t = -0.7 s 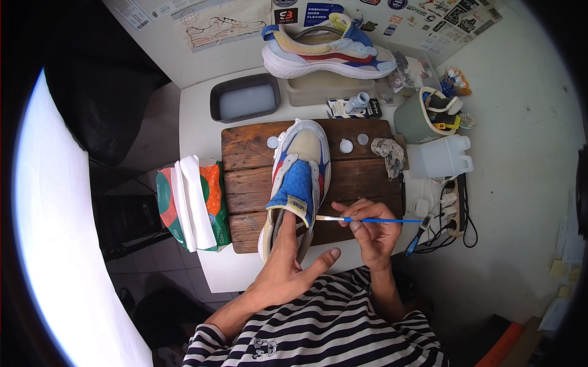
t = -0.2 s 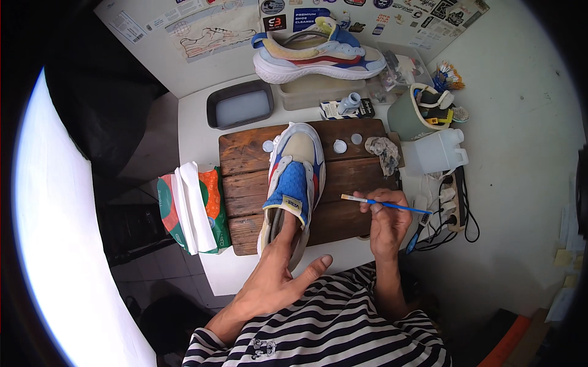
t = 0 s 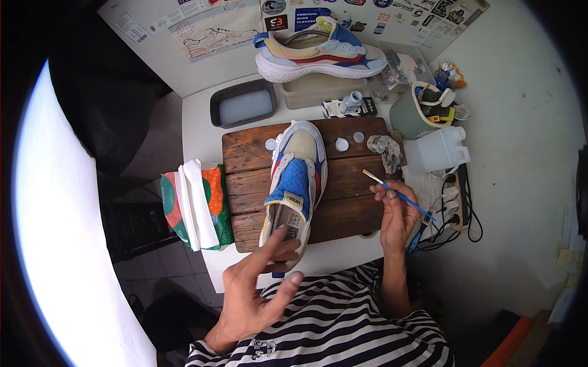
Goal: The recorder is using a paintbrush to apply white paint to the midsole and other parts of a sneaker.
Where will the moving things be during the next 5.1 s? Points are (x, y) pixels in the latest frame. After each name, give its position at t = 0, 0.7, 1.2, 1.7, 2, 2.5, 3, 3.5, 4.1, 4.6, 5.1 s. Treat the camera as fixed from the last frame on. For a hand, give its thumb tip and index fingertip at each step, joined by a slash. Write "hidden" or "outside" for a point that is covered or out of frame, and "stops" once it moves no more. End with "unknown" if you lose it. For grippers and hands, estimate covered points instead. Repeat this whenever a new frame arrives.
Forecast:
cream, blue and red sneaker: (295, 193) (288, 194) (267, 202) (294, 186) (271, 188) (220, 195) (248, 186) (257, 189) (262, 188) stops
blue-handled paintbrush: (399, 195) (329, 117) (387, 151) (408, 215) (409, 196) (368, 207) (405, 212) (392, 174) (371, 154) (368, 152) (365, 150)
crumpled white tissue: hidden hidden hidden hidden (339, 214) (330, 220) (402, 188) (431, 200) stops
left hand: (302, 281)/(276, 229) (286, 262)/(253, 240) (232, 269)/(216, 250) (209, 183)/(234, 156) (173, 194)/(202, 156) (151, 229)/(139, 221) (166, 221)/(169, 201) (193, 230)/(187, 197) (197, 241)/(176, 210) (203, 250)/(179, 215) (210, 254)/(180, 219)
right hand: (390, 194)/(388, 185) (320, 115)/(305, 104) (385, 151)/(364, 126) (414, 219)/(403, 195) (400, 193)/(400, 175) (352, 206)/(357, 190) (398, 209)/(404, 195) (381, 171)/(375, 160) (354, 151)/(354, 146) stops

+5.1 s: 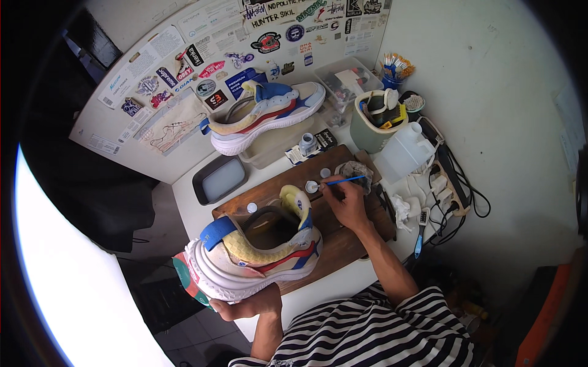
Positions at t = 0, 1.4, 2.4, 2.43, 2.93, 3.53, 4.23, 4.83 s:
cream, blue and red sneaker: (255, 250) (318, 273) (336, 279) (337, 279) (344, 280) (330, 278) (233, 231) (245, 251)
blue-handled paintbrush: (339, 182) (400, 207) (408, 222) (409, 222) (419, 208) (406, 155) (375, 186) (359, 188)
left hand: (226, 310)/(197, 287) (246, 266)/(256, 245) (252, 248)/(283, 254) (251, 248)/(283, 254) (267, 263)/(293, 262) (259, 301)/(300, 267) (291, 259)/(264, 229) (296, 250)/(271, 239)
right hand: (326, 188)/(325, 182) (408, 208)/(399, 201) (414, 221)/(403, 218) (414, 221)/(403, 218) (422, 206)/(410, 201) (414, 157)/(397, 151) (363, 190)/(359, 182) (346, 193)/(343, 186)

